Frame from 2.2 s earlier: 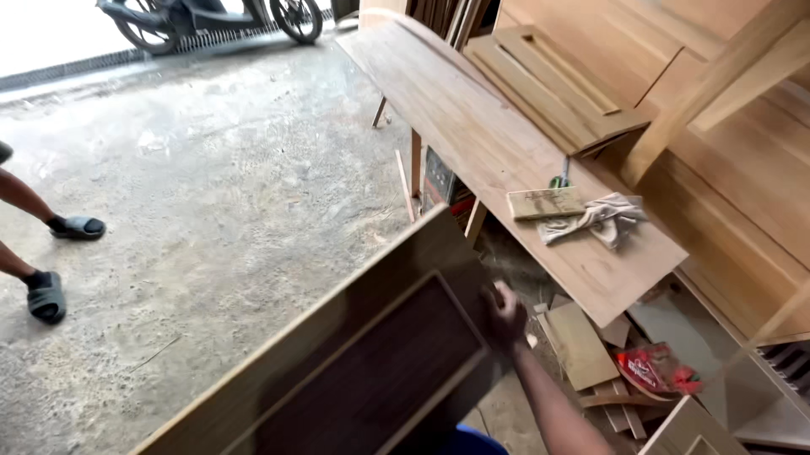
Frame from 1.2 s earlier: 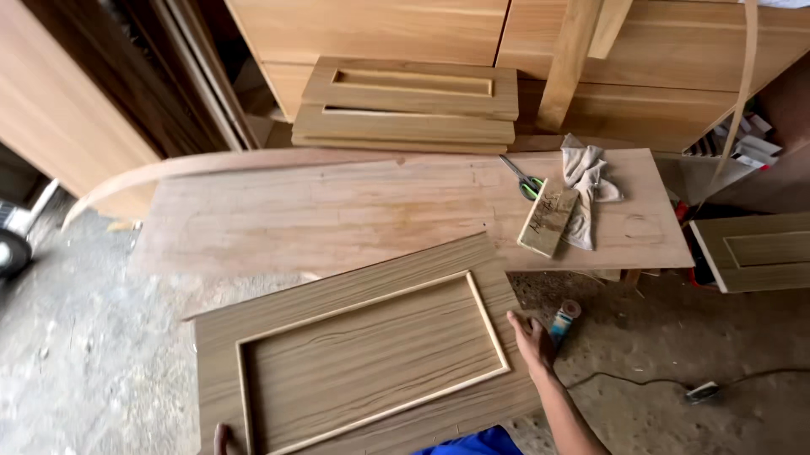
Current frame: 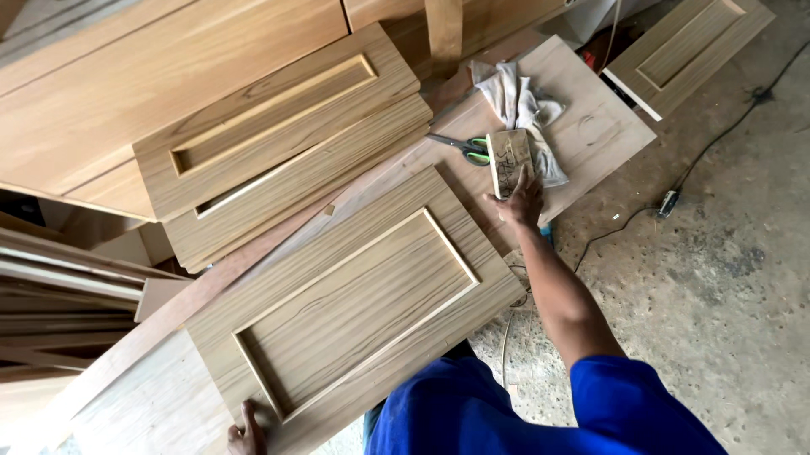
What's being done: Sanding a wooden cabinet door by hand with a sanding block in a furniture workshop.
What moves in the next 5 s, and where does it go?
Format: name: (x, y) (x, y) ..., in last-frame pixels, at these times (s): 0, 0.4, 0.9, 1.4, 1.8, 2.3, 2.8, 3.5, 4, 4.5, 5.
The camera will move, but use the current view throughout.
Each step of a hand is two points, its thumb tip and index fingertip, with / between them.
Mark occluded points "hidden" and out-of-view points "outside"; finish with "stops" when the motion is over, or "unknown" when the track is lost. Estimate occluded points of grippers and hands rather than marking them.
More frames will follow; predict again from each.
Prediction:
rectangular sanding block: (510, 162) (516, 178) (539, 346) (447, 443) (399, 410) (393, 420) (455, 377) (499, 346) (484, 359) (483, 344) (506, 319)
left hand: (244, 400)/(250, 428) (263, 403)/(237, 404) (339, 433)/(314, 383) (341, 441)/(328, 398) (305, 394)/(265, 348) (306, 391)/(264, 343) (305, 392)/(263, 343) (306, 390)/(262, 340) (307, 391)/(261, 342) (365, 341)/(335, 296) (367, 342)/(340, 297)
right hand: (483, 195)/(528, 165) (496, 206)/(534, 168) (526, 371)/(541, 338) outside/(458, 430) (406, 445)/(404, 409) (411, 443)/(408, 413) (460, 407)/(468, 375) (479, 379)/(503, 354) (469, 391)/(492, 362) (474, 378)/(487, 346) (489, 361)/(504, 326)

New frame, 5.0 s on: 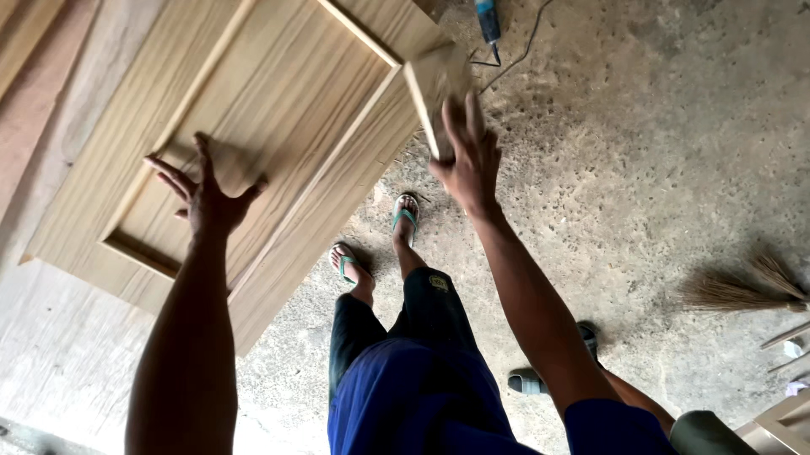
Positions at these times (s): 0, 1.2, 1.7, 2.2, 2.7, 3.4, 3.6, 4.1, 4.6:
wooden cabinet door with wide recessed panel: (256, 145) (249, 144) (247, 143) (244, 139) (244, 141) (237, 144) (236, 146) (248, 146) (256, 143)
rectangular sanding block: (443, 104) (420, 127) (453, 68) (464, 40) (470, 89) (458, 69) (435, 130) (428, 97) (453, 70)
right hand: (434, 166)/(441, 111) (445, 146)/(434, 127) (443, 122)/(461, 67) (455, 110)/(478, 52) (448, 146)/(470, 91) (436, 135)/(461, 85) (438, 175)/(447, 125) (436, 156)/(436, 110) (447, 140)/(461, 82)

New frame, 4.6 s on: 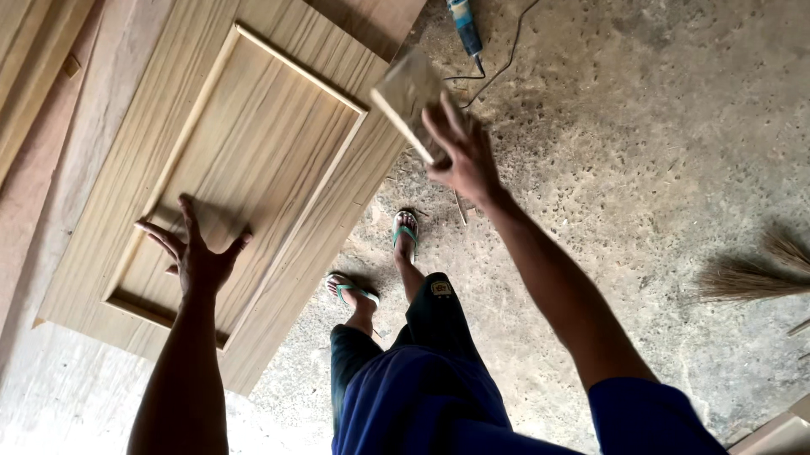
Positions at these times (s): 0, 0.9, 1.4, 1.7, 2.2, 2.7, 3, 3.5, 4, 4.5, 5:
wooden cabinet door with wide recessed panel: (234, 193) (238, 196) (238, 200) (231, 213) (230, 213) (227, 219) (224, 229) stops
rectangular sanding block: (418, 107) (388, 162) (352, 233) (339, 256) (315, 324) (282, 368) (350, 242) (366, 233) (353, 290) (328, 309) (338, 281)
left hand: (254, 236)/(181, 194) (255, 234)/(184, 193) (250, 237)/(182, 198) (240, 273)/(188, 229) (202, 319)/(158, 274) (202, 317)/(152, 276) (205, 320)/(158, 279) (203, 318)/(158, 279) (204, 317)/(157, 275) (207, 312)/(155, 273) (203, 311)/(150, 272)
right hand: (422, 171)/(424, 122) (414, 219)/(405, 177) (359, 285)/(362, 260) (364, 293)/(342, 258) (346, 342)/(308, 325) (332, 354)/(293, 341) (342, 298)/(346, 262) (366, 281)/(364, 246) (352, 327)/(348, 297) (342, 337)/(329, 318) (348, 306)/(338, 282)

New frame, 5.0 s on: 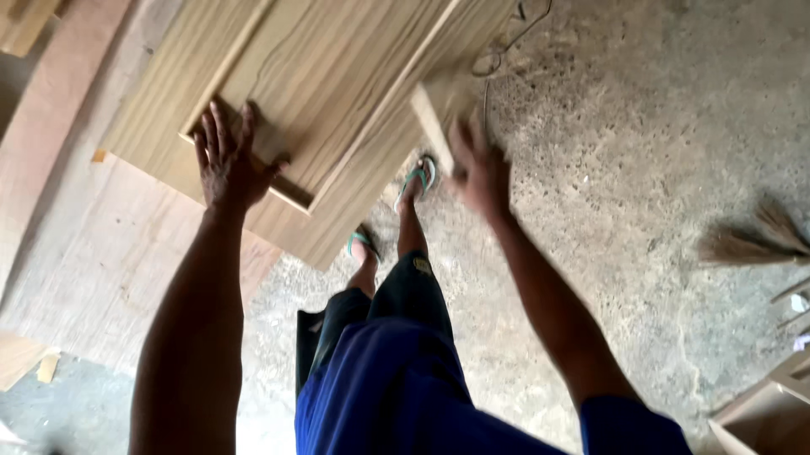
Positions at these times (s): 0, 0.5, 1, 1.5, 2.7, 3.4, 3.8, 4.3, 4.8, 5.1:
wooden cabinet door with wide recessed panel: (327, 57) (325, 56) (327, 56) (325, 69) (329, 94) (331, 87) (323, 84) (334, 74) (344, 36) (352, 23)
rectangular sanding block: (449, 123) (448, 92) (493, 74) (477, 93) (330, 257) (332, 273) (377, 232) (386, 215) (559, 81) (544, 109)
left hand: (290, 157)/(244, 95) (287, 166)/(248, 100) (286, 164)/(248, 100) (294, 161)/(245, 102) (272, 196)/(222, 141) (273, 196)/(227, 143) (272, 198)/(226, 143) (269, 199)/(225, 143) (272, 196)/(225, 129) (324, 110)/(276, 60)
right hand: (446, 164)/(461, 110) (453, 148)/(460, 116) (466, 120)/(487, 66) (444, 128)/(474, 92) (367, 301)/(336, 275) (375, 295)/(339, 272) (382, 285)/(367, 252) (391, 252)/(397, 215) (540, 61)/(578, 43) (544, 122)/(542, 111)

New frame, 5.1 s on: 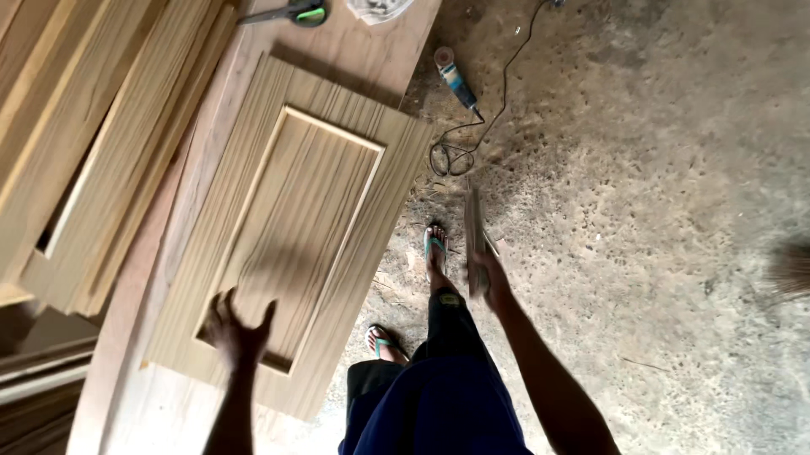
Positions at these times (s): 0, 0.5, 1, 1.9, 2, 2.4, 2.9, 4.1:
wooden cabinet door with wide recessed panel: (291, 236) (305, 225) (320, 219) (318, 226) (321, 230) (314, 227) (316, 226) (324, 222)
rectangular sanding block: (476, 240) (539, 181) (459, 133) (450, 152) (468, 143) (455, 136) (472, 150) (478, 159)
left hand: (280, 305)/(237, 285) (405, 217)/(379, 164) (413, 223)/(391, 172) (407, 234)/(387, 181) (409, 236)/(389, 184) (407, 235)/(385, 184) (428, 216)/(390, 170) (451, 160)/(458, 163)
right hand: (475, 254)/(478, 238) (539, 196)/(541, 177) (460, 143)/(455, 126) (459, 177)/(451, 156) (474, 157)/(463, 143) (462, 144)/(451, 137) (467, 144)/(457, 143) (481, 163)/(471, 153)

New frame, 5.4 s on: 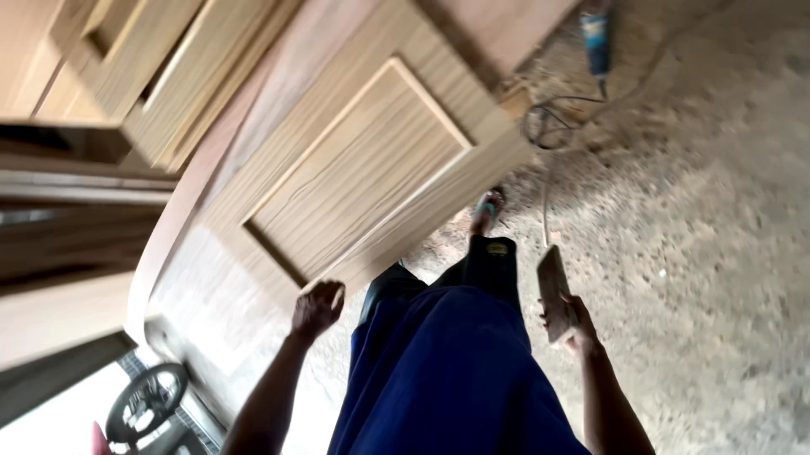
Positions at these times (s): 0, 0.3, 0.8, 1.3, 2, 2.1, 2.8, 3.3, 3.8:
wooden cabinet door with wide recessed panel: (354, 177) (362, 178) (360, 181) (366, 215) (369, 201) (370, 201) (374, 195) (363, 231) (354, 243)
rectangular sanding block: (556, 293) (515, 299) (377, 344) (417, 382) (385, 394) (361, 367) (312, 376) (360, 414) (494, 407)
left hand: (341, 294)/(344, 285) (279, 304)/(289, 268) (268, 297)/(281, 272) (306, 331)/(318, 305) (303, 321)/(320, 295) (302, 322)/(319, 291) (302, 319)/(318, 290) (295, 329)/(312, 312) (405, 363)/(407, 356)
right hand: (561, 293)/(545, 295) (522, 303)/(508, 300) (379, 365)/(370, 351) (399, 393)/(426, 381) (366, 396)/(378, 380) (343, 374)/(358, 360) (319, 385)/(319, 364) (365, 424)/(347, 411) (511, 412)/(495, 390)

